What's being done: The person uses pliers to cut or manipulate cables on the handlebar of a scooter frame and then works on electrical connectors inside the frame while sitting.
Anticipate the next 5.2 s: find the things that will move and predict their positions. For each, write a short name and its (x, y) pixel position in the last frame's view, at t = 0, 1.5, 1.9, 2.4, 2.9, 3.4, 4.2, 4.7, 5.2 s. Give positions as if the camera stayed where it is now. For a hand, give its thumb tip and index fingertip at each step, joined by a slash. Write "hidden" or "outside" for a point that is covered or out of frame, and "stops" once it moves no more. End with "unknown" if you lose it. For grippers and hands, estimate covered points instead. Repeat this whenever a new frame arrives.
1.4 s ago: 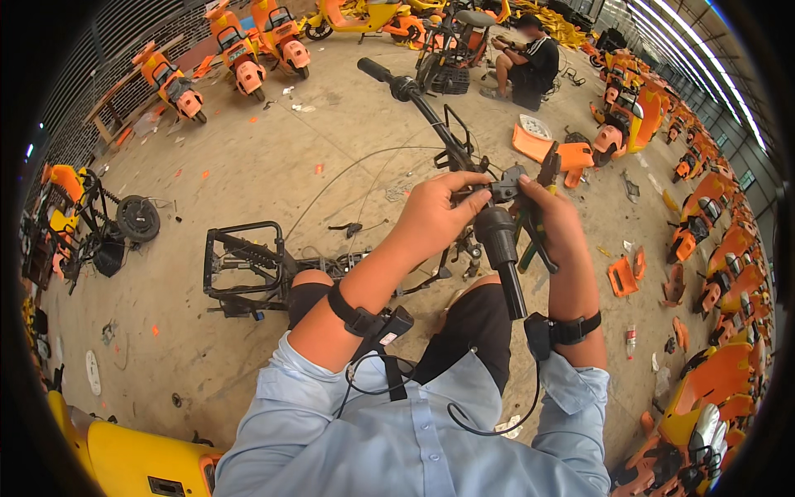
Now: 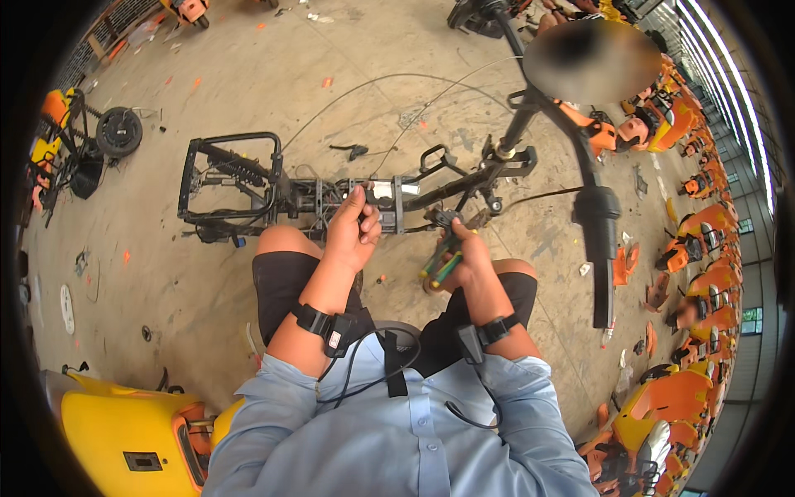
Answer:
green and yellow handled pliers: (442, 262) (402, 254) (403, 251) (405, 247) (407, 243) (384, 246) (393, 251) stops
black brake lever: (443, 220) hidden hidden (372, 253) (372, 253) (372, 253) (372, 253) hidden hidden
thin steel brake cable: (429, 106) (421, 117) (443, 126) (446, 134) (436, 122) (426, 110) (408, 112) stops
left hand: (354, 188)/(364, 195) (365, 211)/(375, 211) (434, 247)/(434, 248) (420, 229)/(419, 231) (342, 182)/(346, 185) (342, 214)/(353, 216) (354, 230)/(360, 223) (374, 236)/(373, 232) (366, 232)/(367, 231)
right hand: (455, 219)/(448, 226) (390, 234)/(393, 234) (409, 243)/(412, 243) (399, 244)/(402, 243) (401, 222)/(404, 217) (380, 223)/(373, 227) (383, 228)/(379, 230) (382, 232)/(379, 234) (374, 238)/(370, 231)

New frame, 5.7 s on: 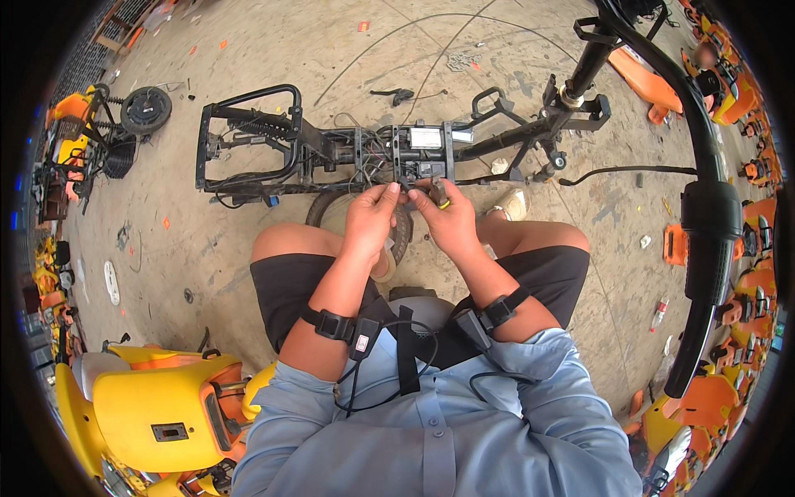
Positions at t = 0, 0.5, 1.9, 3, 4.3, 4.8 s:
green and yellow handled pliers: (439, 205) (430, 222) (459, 228) (445, 227) (457, 230) (471, 220)
thin steel brake cable: (445, 50) (445, 50) (448, 56) (459, 33) (469, 31) (447, 40)
left hand: (397, 185)/(404, 191) (417, 202)/(414, 198) (398, 187)/(399, 186) (394, 162)/(423, 163) (444, 178)/(452, 175) (449, 171)/(454, 166)
right hand: (412, 197)/(418, 189) (428, 185)/(423, 195) (453, 202)/(453, 206) (429, 205)/(431, 206) (446, 208)/(448, 207) (453, 209)/(465, 204)

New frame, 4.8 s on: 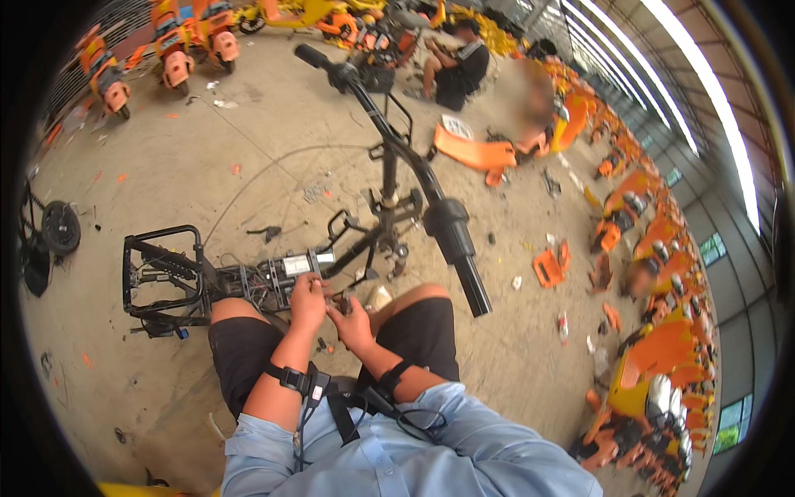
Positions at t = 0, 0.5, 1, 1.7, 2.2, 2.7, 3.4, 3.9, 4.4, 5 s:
green and yellow handled pliers: (344, 313) (346, 319) (324, 324) (337, 318) (339, 318) (343, 318) (330, 328) (331, 327) (343, 324) (348, 321)
thin steel brake cable: (302, 180) (305, 194) (304, 192) (304, 187) hidden hidden (314, 183) (319, 174) (311, 174) (302, 196)
left hand: (318, 280)/(322, 277) (326, 302)/(322, 288) (314, 311)/(308, 293) (326, 313)/(320, 303) (329, 317)/(323, 318) (332, 316)/(325, 316) (317, 307)/(311, 310) (319, 308)/(315, 306) (336, 310)/(329, 307) (239, 265)/(247, 255)
right hand: (328, 307)/(336, 303) (335, 312)/(332, 305) (313, 326)/(315, 299) (326, 322)/(328, 298) (330, 321)/(332, 297) (331, 320)/(336, 297) (320, 304)/(318, 300) (324, 302)/(321, 302) (343, 295)/(341, 302) (355, 288)/(351, 294)

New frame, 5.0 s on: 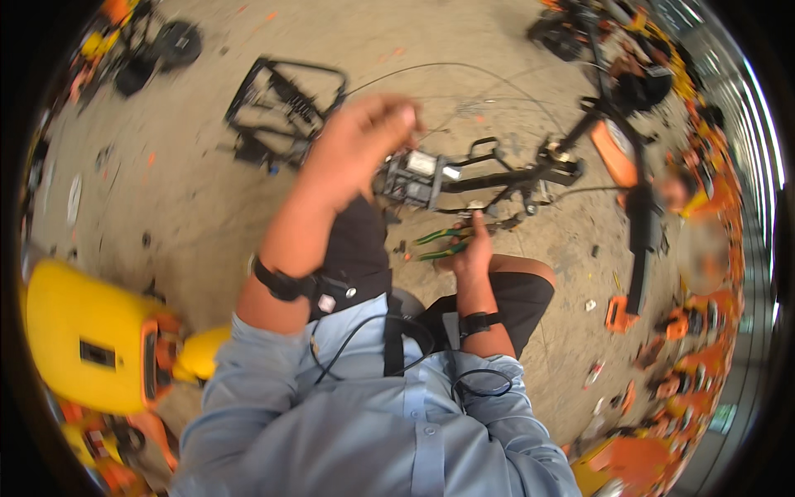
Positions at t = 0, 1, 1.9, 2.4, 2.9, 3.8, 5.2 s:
green and yellow handled pliers: (452, 240) (502, 268) (508, 264) (507, 264) (504, 262) (496, 262) (496, 258)
thin steel brake cable: (478, 99) (442, 132) stops
left hand: (410, 118)/(419, 115) (336, 247)/(345, 258) (352, 240)/(357, 250) (346, 234)/(355, 245) (345, 228)/(357, 236) (315, 239)/(326, 243) (344, 236)/(347, 245)
right hand: (478, 214)/(470, 217) (497, 252)/(486, 256) (497, 250)/(482, 248) (494, 249)/(476, 246) (491, 248)/(474, 243) (485, 250)/(469, 245) (485, 245)/(470, 242)

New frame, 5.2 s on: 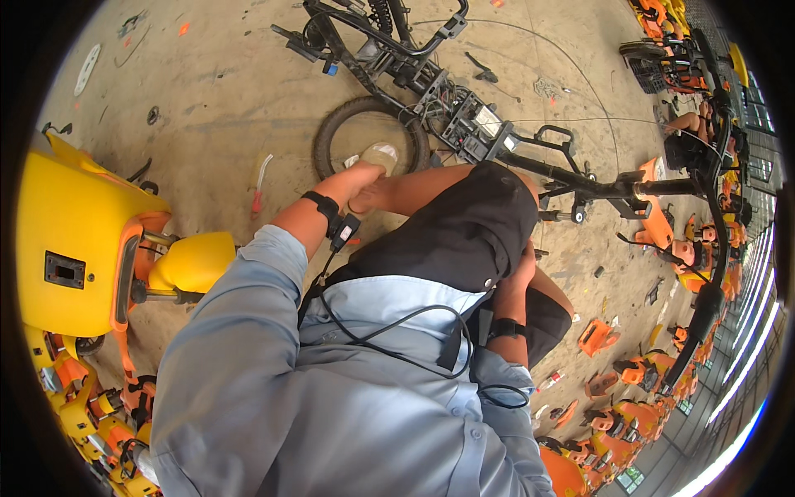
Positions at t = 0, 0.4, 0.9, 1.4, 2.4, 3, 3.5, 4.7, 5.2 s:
green and yellow handled pliers: (535, 253) (533, 245) (497, 199) (527, 193) (521, 247) (516, 235) (511, 228) (517, 221) (507, 222)
thin steel brake cable: (578, 118) (578, 118) (595, 95) (609, 76) (591, 96) (598, 100) (594, 98) (597, 103) (589, 106)
left hand: (388, 167)/(387, 178) (405, 112)/(415, 118) (507, 60)/(505, 42) (509, 147)/(504, 148) (527, 232)/(528, 215) (534, 217)/(527, 209) (527, 210)/(520, 203) (533, 206)/(528, 196) (519, 204)/(514, 192)
right hand: (530, 236)/(517, 226) (526, 226)/(515, 219) (532, 180)/(522, 181) (555, 184)/(546, 182) (544, 223)/(535, 219) (543, 214)/(533, 210) (539, 207)/(531, 204) (546, 202)/(535, 201) (532, 197)/(522, 194)

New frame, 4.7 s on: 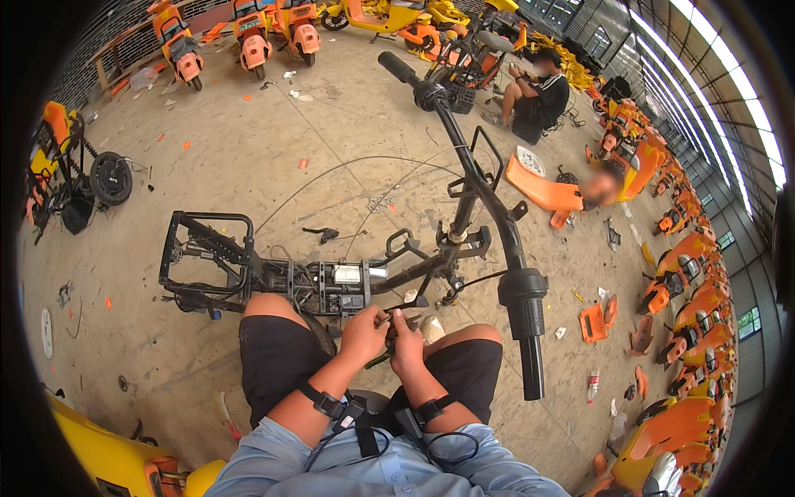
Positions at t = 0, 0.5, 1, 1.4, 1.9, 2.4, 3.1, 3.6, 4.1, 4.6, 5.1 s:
green and yellow handled pliers: (389, 343) (380, 350) (381, 357) (381, 352) (384, 347) (384, 348) (382, 353) (385, 351) (378, 352) stops
thin steel brake cable: (379, 201) (373, 212) (367, 218) (369, 214) (373, 210) (371, 211) (370, 207) (374, 204) stops
left hand: (388, 324)/(381, 320) (376, 332)/(368, 326) (377, 335)/(372, 328) (379, 338)/(373, 328) (378, 329)/(372, 324) (379, 329)/(375, 324) (381, 340)/(376, 334) (383, 336)/(379, 330) (380, 336)/(369, 333) (375, 336)/(366, 336) (376, 338)/(367, 339)
right hand: (398, 312)/(392, 316) (382, 319)/(376, 321) (384, 323)/(378, 325) (383, 319)/(377, 323) (381, 313)/(375, 316) (382, 314)/(379, 318) stops

